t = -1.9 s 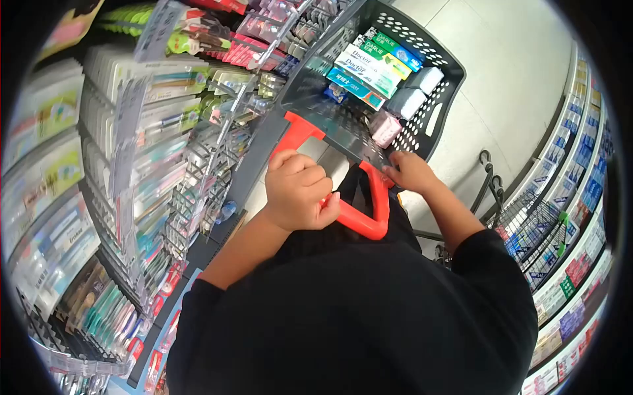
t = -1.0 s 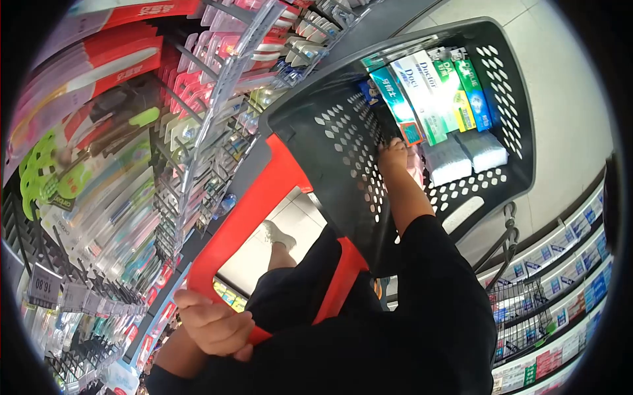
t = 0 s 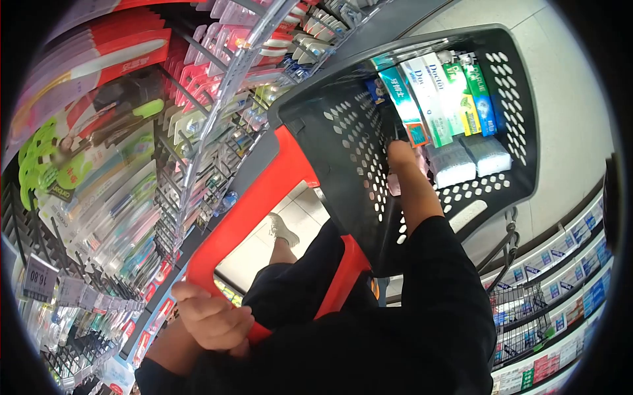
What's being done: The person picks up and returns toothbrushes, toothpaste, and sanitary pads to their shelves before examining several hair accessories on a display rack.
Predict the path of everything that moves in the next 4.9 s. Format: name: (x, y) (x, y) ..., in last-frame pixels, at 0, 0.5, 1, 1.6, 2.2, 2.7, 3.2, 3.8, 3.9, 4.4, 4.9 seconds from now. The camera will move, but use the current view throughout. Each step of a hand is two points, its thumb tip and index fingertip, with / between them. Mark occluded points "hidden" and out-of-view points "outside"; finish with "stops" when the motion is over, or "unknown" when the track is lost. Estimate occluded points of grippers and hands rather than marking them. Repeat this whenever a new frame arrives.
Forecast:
dark shopping basket with red handle: (401, 153) (412, 171) (148, 367) stops
gold toothbrush pack: (392, 123) (372, 205) outside (148, 371) (125, 343) (110, 351) (98, 333) (104, 342) stops
gold toothbrush pack: (392, 123) (374, 201) outside (152, 363) (126, 328) (135, 319) (136, 315) (131, 319) (130, 330) (103, 336) (101, 328)
left hand: (244, 324)/(246, 322) (240, 335)/(229, 328) outside (173, 361)/(161, 348) (137, 334)/(130, 320) (139, 322)/(133, 315) (141, 320)/(137, 312) (141, 326)/(135, 316) stops
right hand: (392, 154)/(391, 153) (395, 226)/(392, 223) outside (145, 385)/(143, 383) (118, 337)/(97, 333) (99, 346)/(86, 346) (86, 328)/(74, 325) (124, 337)/(111, 337) (127, 336)/(113, 333) (98, 347)/(84, 344) (90, 336)/(79, 336)

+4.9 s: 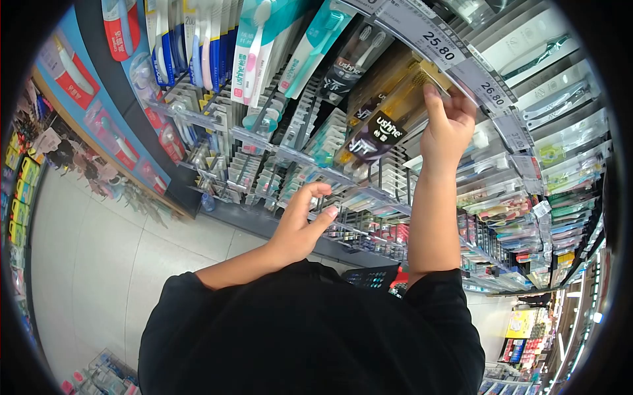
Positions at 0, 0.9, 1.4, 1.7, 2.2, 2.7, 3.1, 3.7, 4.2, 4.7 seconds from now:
dark shopping basket with red handle: (376, 278) (376, 278) (376, 278) (427, 312) (406, 314) (416, 319) (443, 321) (478, 317) (483, 330) (489, 328)
left hand: (332, 212)/(327, 188) (310, 259)/(297, 265) (314, 273)/(305, 273) (339, 278)/(332, 278) (432, 303)/(431, 300) (434, 313)/(432, 307) (441, 324)/(437, 310) (452, 332)/(450, 327) (461, 337)/(459, 329) (467, 332)/(467, 327)
right hand: (426, 86)/(450, 73) (427, 252)/(432, 250) (402, 322)/(422, 319) (405, 315)/(410, 317) (406, 318)/(413, 314) (415, 323)/(422, 320) (431, 328)/(437, 325) (443, 339)/(445, 343) (458, 341)/(454, 344) (467, 333)/(464, 335)

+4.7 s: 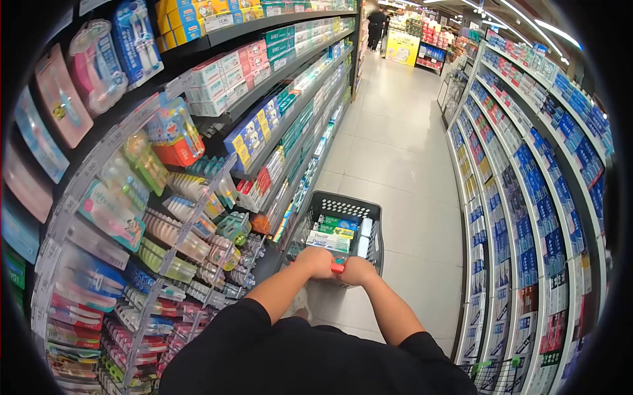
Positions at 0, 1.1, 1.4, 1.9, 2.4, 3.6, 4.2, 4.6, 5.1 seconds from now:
dark shopping basket with red handle: (338, 232) (358, 159) (365, 142) (370, 117) (366, 97) (374, 69) (367, 64) (365, 62) (362, 54)
left hand: (334, 277)/(326, 268) (358, 162)/(354, 160) (369, 140)/(361, 140) (371, 118)/(366, 117) (376, 97)/(373, 98) (355, 67)/(353, 65) (322, 51)/(314, 47) (316, 53)/(312, 48) (327, 52)/(324, 46)
right hand: (336, 278)/(345, 272) (365, 163)/(369, 166) (369, 141)/(374, 145) (373, 117)/(378, 120) (378, 101)/(382, 103) (375, 76)/(377, 78) (360, 71)/(363, 72) (361, 71)/(363, 72) (359, 67)/(359, 65)

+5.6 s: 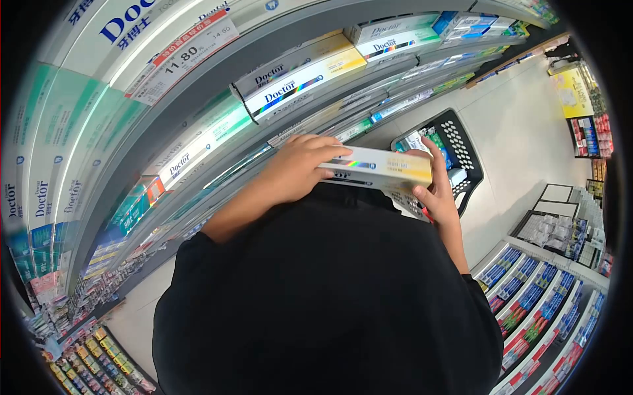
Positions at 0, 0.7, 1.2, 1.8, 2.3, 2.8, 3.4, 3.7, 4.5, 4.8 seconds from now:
dark shopping basket with red handle: (442, 156) (442, 156) (442, 156) (442, 156) (442, 156) (442, 156) (442, 156) (435, 172) (444, 172) (445, 171)
white and yellow Doctor toothpaste box: (364, 166) (378, 127) (379, 127) (364, 139) (364, 155) (359, 167) (332, 143) (301, 57) (305, 49) (309, 43)
left hand: (329, 174)/(347, 153) (317, 135)/(302, 82) (310, 134)/(300, 79) (281, 110)/(294, 145) (270, 118)/(300, 159) (274, 132)/(296, 177) (301, 170)/(286, 136) (281, 84)/(251, 58) (268, 72)/(254, 34) (267, 69)/(269, 37)
right hand: (414, 186)/(422, 139) (462, 138)/(443, 128) (461, 138)/(451, 117) (448, 140)/(428, 137) (456, 145)/(424, 149) (441, 162)/(417, 160) (418, 184)/(436, 134) (431, 179)/(442, 163) (424, 180)/(438, 171) (425, 180)/(438, 170)

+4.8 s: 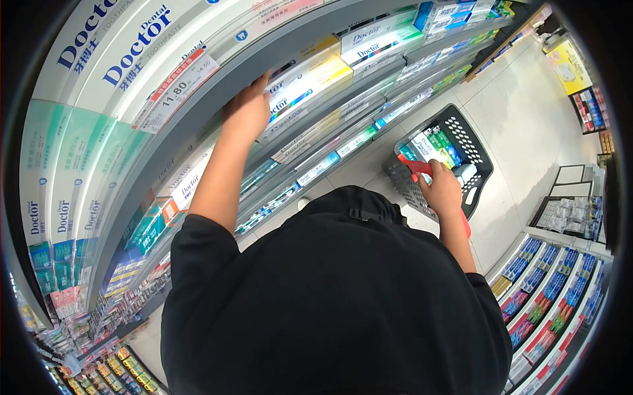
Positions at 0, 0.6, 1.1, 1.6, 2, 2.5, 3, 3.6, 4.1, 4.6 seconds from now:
dark shopping basket with red handle: (439, 163) (435, 163) (427, 166) (427, 166) (419, 162) stops
white and yellow Doctor toothpaste box: (299, 67) (282, 80) stops
white and green Doctor toothpaste box: (176, 166) (176, 166) (192, 155) (185, 161) (288, 182) (336, 162) (341, 163) (338, 167) (324, 175) (323, 184)
left hand: (267, 94)/(265, 66) (248, 112)/(218, 93) (203, 158)/(182, 142) (198, 172)/(178, 156) (308, 194)/(308, 155) (284, 165)/(258, 122) (298, 170)/(283, 127) (294, 174)/(273, 129) (289, 184)/(271, 155) (285, 185)/(264, 195)
right hand: (421, 174)/(433, 164) (421, 175)/(433, 163) (419, 174)/(431, 165) (421, 176)/(432, 160) (368, 205)/(376, 151) (443, 157)/(421, 143) (446, 152)/(423, 142) (441, 154)/(420, 144) (406, 186)/(412, 153) (414, 176)/(446, 186)

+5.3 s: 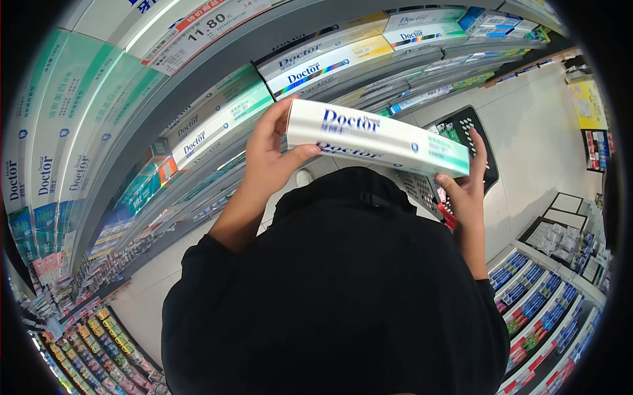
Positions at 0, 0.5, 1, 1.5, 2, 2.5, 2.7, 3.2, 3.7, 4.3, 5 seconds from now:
dark shopping basket with red handle: (452, 158) (452, 158) (452, 158) (452, 158) (441, 164) (442, 163) (443, 163) (442, 162) (445, 165) (474, 171) (510, 173)
white and green Doctor toothpaste box: (379, 138) (371, 152) (367, 165) (322, 160) (212, 113) (211, 108) (212, 109) (212, 107) (210, 105) (195, 109) (195, 109)
left hand: (314, 143)/(296, 102) (293, 104)/(323, 143) (284, 107)/(306, 148) (326, 178)/(316, 140) (212, 126)/(189, 104) (209, 115)/(189, 97) (215, 114)/(194, 94) (215, 108)/(198, 93) (215, 107)/(197, 91) (290, 106)/(271, 75) (438, 56)/(434, 22)
right hand: (438, 173)/(473, 128) (441, 145)/(428, 165) (440, 151)/(421, 146) (411, 169)/(422, 128) (437, 167)/(451, 153) (436, 165)/(448, 156) (436, 164)/(447, 156) (435, 163)/(447, 157) (435, 166)/(447, 156) (453, 197)/(463, 186) (470, 187)/(478, 188)

